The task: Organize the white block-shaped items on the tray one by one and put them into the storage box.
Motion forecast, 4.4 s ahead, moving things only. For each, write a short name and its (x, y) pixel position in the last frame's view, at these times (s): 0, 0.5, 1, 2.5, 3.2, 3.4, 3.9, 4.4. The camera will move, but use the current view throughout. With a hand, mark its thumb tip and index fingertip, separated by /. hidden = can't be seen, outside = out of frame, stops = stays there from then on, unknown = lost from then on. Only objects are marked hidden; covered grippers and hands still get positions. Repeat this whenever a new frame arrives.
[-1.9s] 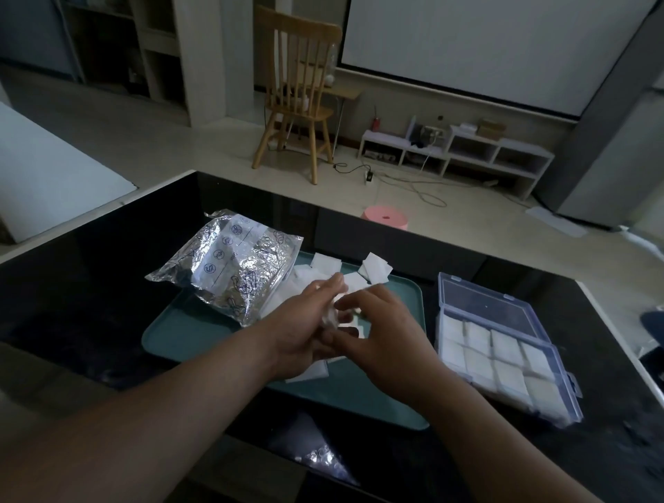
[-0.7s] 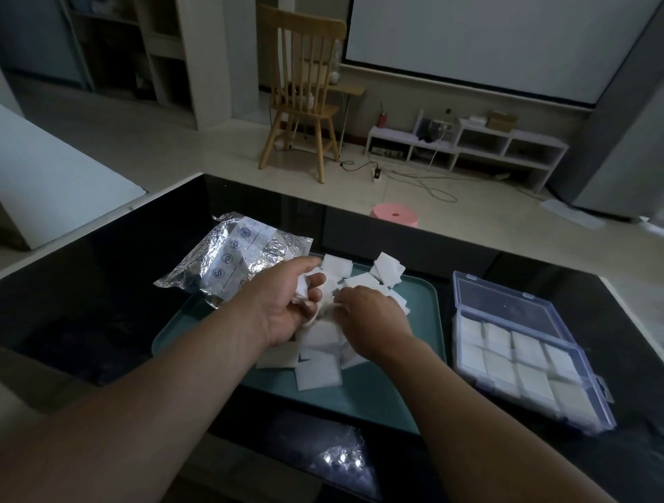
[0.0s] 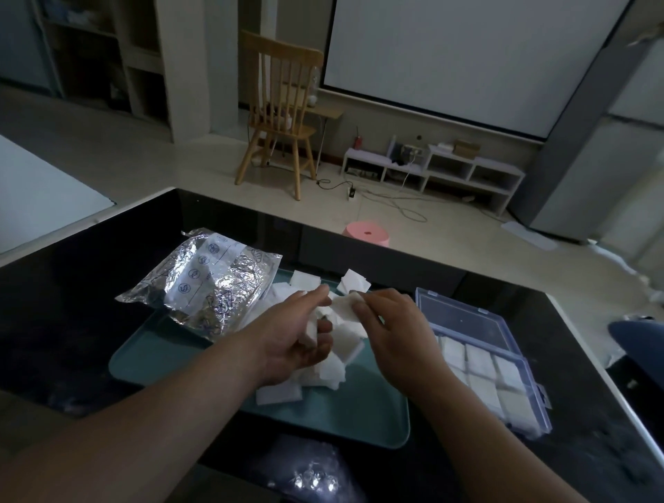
stack of white square pads: (311, 328) (336, 338) (329, 323) (362, 339) (368, 346) (364, 350) (372, 330) (382, 339)
white square pad: (348, 308) (361, 313) (375, 318) (388, 344) hidden hidden hidden hidden
left hand: (330, 284)/(336, 302) (357, 316)/(369, 317) (358, 308)/(357, 301) (377, 306)/(392, 322) (369, 317)/(395, 337) (376, 302)/(408, 334) (401, 338)/(405, 337) (385, 358)/(388, 336)
right hand: (358, 299)/(347, 296) (364, 327)/(346, 327) (382, 321)/(381, 322) (399, 329)/(391, 332) (366, 373)/(386, 346) (361, 377)/(381, 347) (375, 346)/(386, 326) (401, 331)/(400, 350)

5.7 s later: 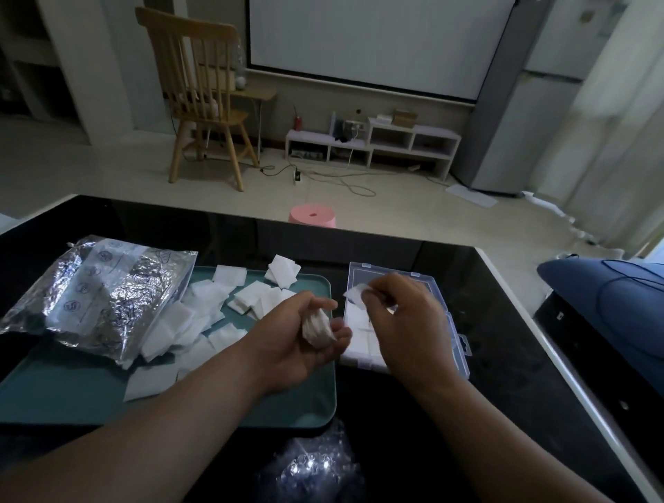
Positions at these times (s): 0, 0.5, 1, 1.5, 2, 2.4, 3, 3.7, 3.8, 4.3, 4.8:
stack of white square pads: (317, 329) (341, 321) (353, 327) (357, 301) (369, 284) (359, 305) (363, 316) hidden hidden hidden (342, 312)
stack of white square pads: (282, 271) (282, 271) (282, 271) (282, 271) (282, 271) (282, 271) (282, 271) (281, 271) (280, 270) (283, 260) (267, 285)
left hand: (335, 306)/(343, 306) (352, 288)/(380, 302) (366, 290)/(394, 311) (353, 291)/(365, 285) (348, 269)/(355, 256) (352, 302)/(357, 284) (356, 307)/(357, 305) (231, 274)/(238, 261) (231, 271)/(239, 256) (264, 249)/(274, 265) (260, 271)/(286, 286)
right hand: (368, 293)/(368, 299) (343, 331)/(350, 320) (344, 347)/(365, 321) (377, 284)/(379, 293) (375, 282)/(384, 276) (367, 303)/(371, 297) (363, 308)/(368, 313) (289, 270)/(293, 255) (275, 277)/(286, 247) (285, 259)/(290, 258) (283, 280)/(280, 305)

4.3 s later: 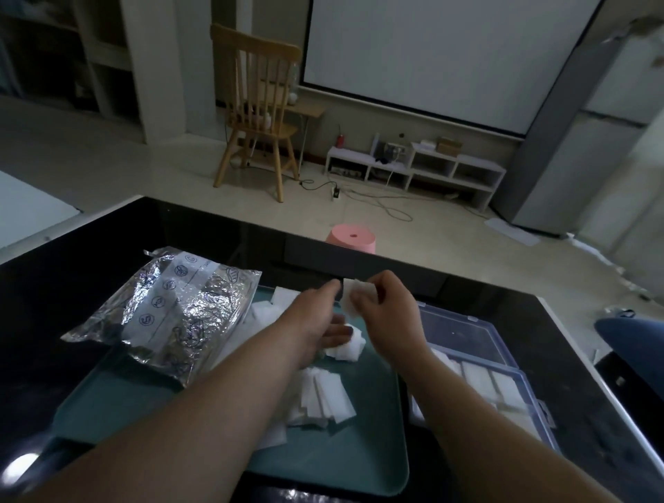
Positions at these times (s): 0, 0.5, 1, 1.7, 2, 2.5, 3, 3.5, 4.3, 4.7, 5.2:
stack of white square pads: (357, 297) (354, 329) (341, 334) (342, 342) (311, 349) (281, 337) (294, 345) (298, 358) (330, 345) (299, 319) (316, 353)
small bunch of white pads: hidden hidden hidden (349, 355) (349, 355) (349, 355) (333, 344) (351, 368) (340, 405) (350, 367) (345, 341)
left hand: (340, 283)/(347, 301) (349, 314)/(375, 333) (346, 308)/(358, 329) (331, 316)/(343, 311) (330, 304)/(340, 314) (302, 300)/(298, 305) (312, 320)/(315, 319) (315, 330)/(319, 328) (351, 343)/(352, 320) (302, 323)/(315, 305) (338, 339)/(343, 335)
right hand: (358, 295)/(365, 296) (368, 324)/(362, 351) (338, 333)/(335, 346) (348, 350)/(357, 361) (309, 372)/(325, 344) (368, 353)/(369, 343) (325, 353)/(344, 336) (368, 350)/(367, 363) (355, 369)/(348, 384) (370, 343)/(364, 350) (352, 337)/(349, 345)

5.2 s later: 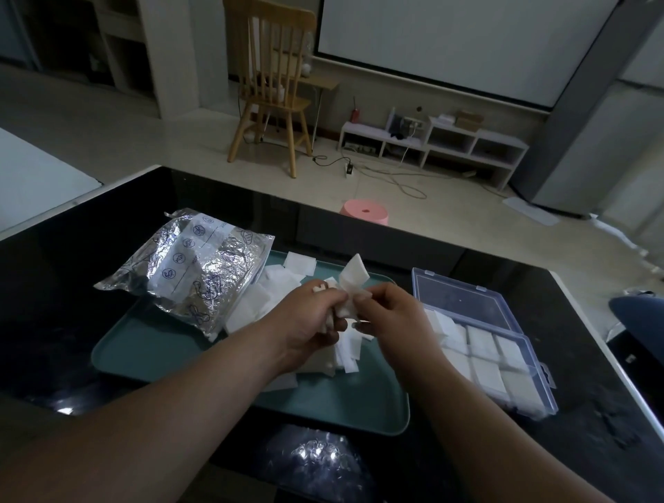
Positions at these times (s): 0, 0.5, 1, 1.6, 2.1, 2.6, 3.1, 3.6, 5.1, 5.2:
stack of white square pads: (326, 308) (337, 301) (332, 303) (331, 312) (321, 316) (369, 329) (402, 329) (419, 327) (474, 326) (468, 326)
small bunch of white pads: (352, 282) (374, 275) (373, 296) (368, 301) (373, 311) hidden hidden hidden hidden hidden
left hand: (347, 296)/(352, 293) (333, 304)/(339, 296) (343, 299)/(339, 295) (343, 293)/(352, 295) (339, 295)/(345, 289) (391, 288)/(406, 311) (418, 285)/(448, 320) (410, 271)/(447, 303) (439, 328)/(445, 320) (437, 330)/(444, 318)
right hand: (360, 295)/(357, 302) (386, 288)/(374, 286) (381, 302)/(368, 297) (375, 304)/(366, 305) (382, 300)/(375, 300) (378, 322)/(386, 301) (390, 360)/(414, 326) (423, 329)/(432, 316) (488, 329)/(489, 324) (480, 327)/(481, 323)

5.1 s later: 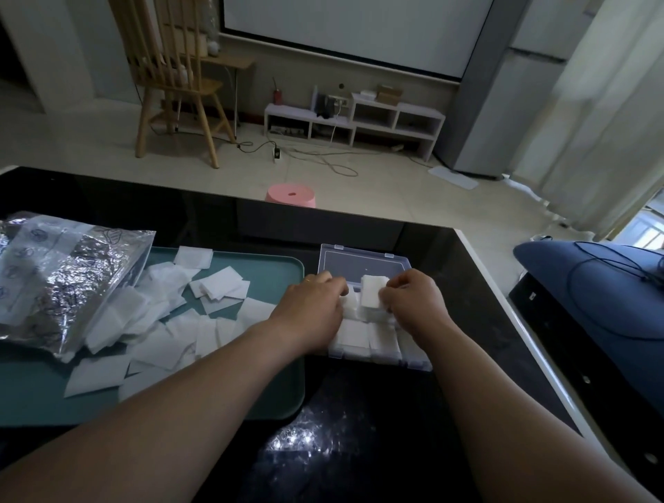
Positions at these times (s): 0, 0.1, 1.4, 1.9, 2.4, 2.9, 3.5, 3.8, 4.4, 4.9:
stack of white square pads: (373, 292) (368, 293) (345, 301) (336, 295) (336, 300) (352, 298) stops
stack of white square pads: (220, 283) (220, 283) (220, 283) (220, 283) (220, 283) (220, 283) (230, 284) (228, 259) (229, 278) (195, 297)
left hand: (337, 300)/(344, 291) (335, 303)/(343, 289) (330, 302)/(327, 312) (321, 296)/(326, 299) (324, 297)/(328, 300) (186, 279)/(199, 270) (211, 293)/(212, 274) (224, 272)/(232, 262) (249, 292)/(251, 273) (210, 268)/(233, 270)
right hand: (386, 292)/(386, 288) (379, 292)/(379, 288) (358, 291)/(348, 292) (339, 301)/(346, 303) (344, 300)/(334, 298) (258, 280)/(248, 272) (252, 316)/(261, 304) (243, 269)/(248, 270) (230, 274)/(238, 293) (263, 251)/(253, 259)

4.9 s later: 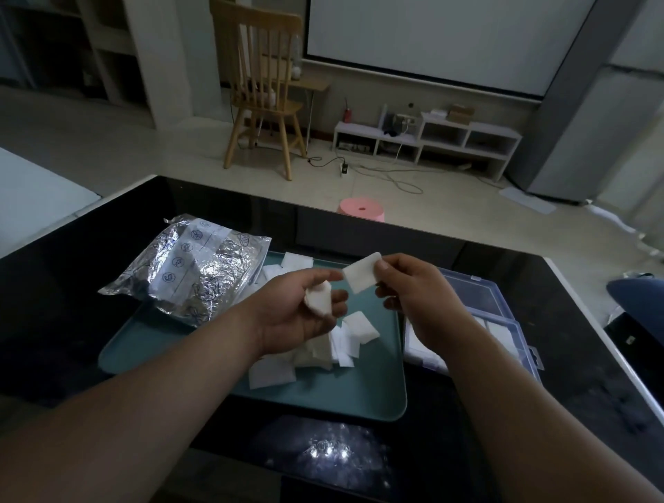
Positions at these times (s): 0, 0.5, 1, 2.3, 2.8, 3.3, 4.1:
stack of white square pads: (319, 299) (307, 301) (298, 302) (322, 311) (323, 308) (321, 310) (339, 314)
small bunch of white pads: (343, 344) (343, 344) (334, 336) (335, 304) (339, 301) (350, 295) hidden
left hand: (333, 275)/(348, 278) (323, 264)/(327, 278) (317, 276)/(322, 286) (336, 289)/(345, 288) (331, 294)/(346, 285) (341, 275)/(354, 290) (352, 278)/(375, 295)
right hand: (379, 264)/(369, 271) (357, 281)/(362, 283) (343, 353)/(339, 345) (341, 309)/(333, 312) (354, 284)/(347, 303) (363, 284)/(358, 293) (334, 341)/(356, 311)

